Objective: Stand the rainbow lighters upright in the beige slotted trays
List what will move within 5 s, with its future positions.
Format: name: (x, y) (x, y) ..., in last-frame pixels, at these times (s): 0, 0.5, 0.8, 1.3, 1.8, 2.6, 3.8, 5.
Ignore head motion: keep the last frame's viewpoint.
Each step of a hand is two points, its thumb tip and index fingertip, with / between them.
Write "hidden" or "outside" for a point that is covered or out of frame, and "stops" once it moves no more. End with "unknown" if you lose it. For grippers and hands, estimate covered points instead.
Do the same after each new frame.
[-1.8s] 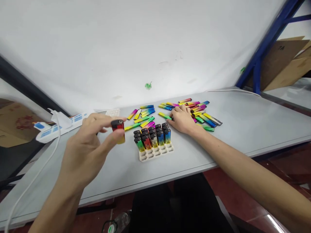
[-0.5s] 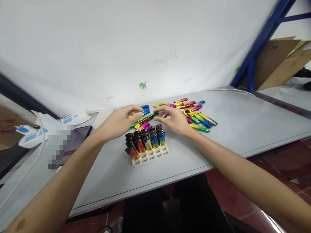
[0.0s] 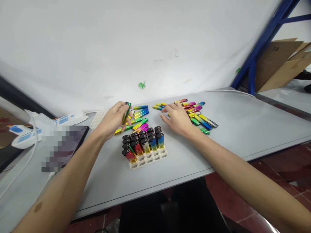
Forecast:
green and gold lighter: (126, 113) (119, 122) (118, 121) (120, 121) (120, 118) (140, 153) stops
magenta and gold lighter: hidden hidden hidden (160, 110) (154, 119) (156, 121) (156, 121) (155, 117)
left hand: (132, 108)/(131, 112) (117, 110)/(124, 121) (117, 112)/(121, 116) (119, 112)/(125, 116) (116, 107)/(122, 112) (139, 156)/(142, 150) (140, 153)/(141, 149) (129, 125)/(135, 119)
right hand: (161, 115)/(162, 112) (169, 113)/(170, 110) (169, 113)/(168, 112) (165, 109)/(166, 107) (161, 120)/(162, 119) (162, 123)/(162, 123) (163, 123)/(161, 122) (159, 119)/(158, 115)

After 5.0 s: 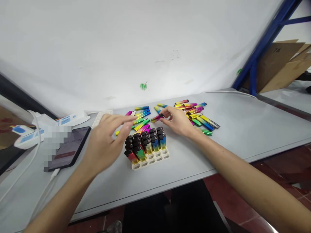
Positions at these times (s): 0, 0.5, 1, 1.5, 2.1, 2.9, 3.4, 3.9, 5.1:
magenta and gold lighter: (157, 118) (146, 109) (124, 120) (123, 121) (122, 120) (122, 108) (148, 152) stops
blue and gold lighter: (158, 111) (158, 111) (161, 116) (161, 116) (162, 116) (162, 115) (166, 111) (165, 113) (134, 107)
left hand: (132, 126)/(138, 120) (149, 110)/(147, 115) (120, 109)/(128, 122) (122, 112)/(128, 122) (121, 112)/(127, 121) (124, 103)/(123, 99) (152, 154)/(151, 150) (152, 152)/(151, 150) (137, 108)/(137, 115)
right hand: (161, 119)/(161, 116) (159, 115)/(160, 109) (161, 122)/(163, 118) (161, 123)/(164, 119) (162, 123)/(164, 119) (166, 118)/(169, 116) (163, 112)/(164, 110) (162, 114)/(163, 112) (163, 114)/(162, 116)

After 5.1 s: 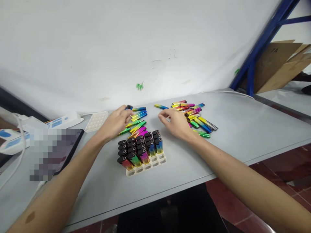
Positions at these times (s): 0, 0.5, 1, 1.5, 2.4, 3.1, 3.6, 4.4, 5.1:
blue and gold lighter: (128, 110) (116, 123) (119, 124) (116, 122) (153, 142) (150, 148) (152, 153) stops
blue and gold lighter: (161, 107) (161, 107) (161, 107) (161, 107) (161, 107) (159, 107) (155, 110) (127, 117) (121, 123)
silver and gold lighter: hidden hidden hidden hidden hidden hidden hidden (170, 116) (162, 120)
left hand: (132, 110)/(131, 118) (117, 116)/(122, 123) (117, 114)/(125, 120) (111, 111)/(121, 117) (158, 150)/(163, 138) (157, 157)/(160, 150) (142, 139)/(146, 130) (129, 120)/(130, 122) (120, 114)/(125, 126)
right hand: (160, 117)/(158, 119) (159, 123)/(160, 125) (158, 124)/(159, 126) (159, 123)/(160, 125) (161, 122)/(161, 124) (160, 114)/(162, 105) (157, 111)/(154, 105) (164, 114)/(164, 113) (159, 122)/(160, 120)

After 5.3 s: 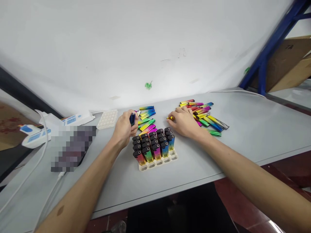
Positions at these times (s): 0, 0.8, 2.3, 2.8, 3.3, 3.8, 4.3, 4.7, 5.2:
blue and gold lighter: (132, 119) (131, 119) (173, 143) (173, 146) stops
silver and gold lighter: (171, 118) (170, 119) (170, 117) (164, 111) (146, 115) (127, 121) (127, 122) (130, 118) (130, 120)
left hand: (134, 113)/(137, 118) (132, 110)/(136, 116) (178, 148)/(178, 141) (150, 112)/(152, 113) (145, 110)/(145, 112) (118, 106)/(132, 119) (124, 110)/(131, 116) (124, 106)/(136, 113) (125, 107)/(132, 113)
right hand: (168, 120)/(169, 118) (167, 120)/(167, 119) (170, 119)/(170, 119) (166, 115)/(166, 114) (159, 121)/(157, 121) (170, 121)/(172, 119) (167, 124)/(168, 121) stops

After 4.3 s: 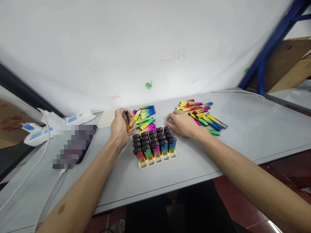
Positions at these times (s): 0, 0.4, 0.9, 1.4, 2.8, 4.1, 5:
silver and gold lighter: (127, 120) (130, 117) (130, 119) (126, 120) (114, 156) (140, 160) (140, 160)
magenta and gold lighter: (148, 127) (148, 127) (148, 127) (148, 127) (148, 127) (150, 125) (127, 121)
magenta and gold lighter: (152, 129) (152, 129) (152, 129) (152, 129) (152, 129) hidden (158, 125)
left hand: (125, 109)/(132, 115) (124, 105)/(136, 112) (125, 106)/(132, 112) (126, 109)/(129, 116) (118, 157)/(118, 146) (148, 121)/(148, 124) (126, 110)/(132, 118)
right hand: (167, 123)/(168, 120) (167, 123)/(167, 120) (167, 124)/(168, 120) (167, 124)/(167, 120) (161, 130)/(155, 125) (161, 127)/(157, 123) (163, 124)/(160, 123)

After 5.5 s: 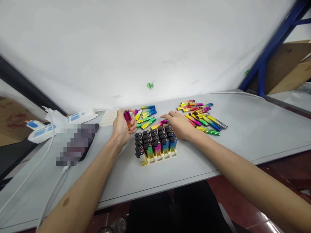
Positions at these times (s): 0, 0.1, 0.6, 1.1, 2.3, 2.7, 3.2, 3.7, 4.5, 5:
magenta and gold lighter: (128, 119) (129, 119) (127, 119) (149, 115) (149, 153) (150, 155) stops
magenta and gold lighter: (159, 124) (159, 124) (159, 124) (159, 123) (159, 124) (157, 115) (133, 117) (129, 119) (128, 118) (131, 113)
left hand: (128, 110)/(133, 111) (128, 108)/(134, 112) (128, 108)/(132, 110) (150, 121)/(151, 111) (156, 158)/(156, 150) (158, 116)/(156, 120) (134, 107)/(137, 120) (130, 109)/(134, 116) (128, 108)/(133, 113) (136, 112)/(132, 110)
right hand: (166, 124)/(161, 118) (166, 124)/(162, 119) (165, 124)/(162, 120) (166, 123)/(163, 121) (167, 124)/(164, 122) (161, 116)/(159, 111) (172, 119)/(175, 118) (166, 124)/(168, 121) stops

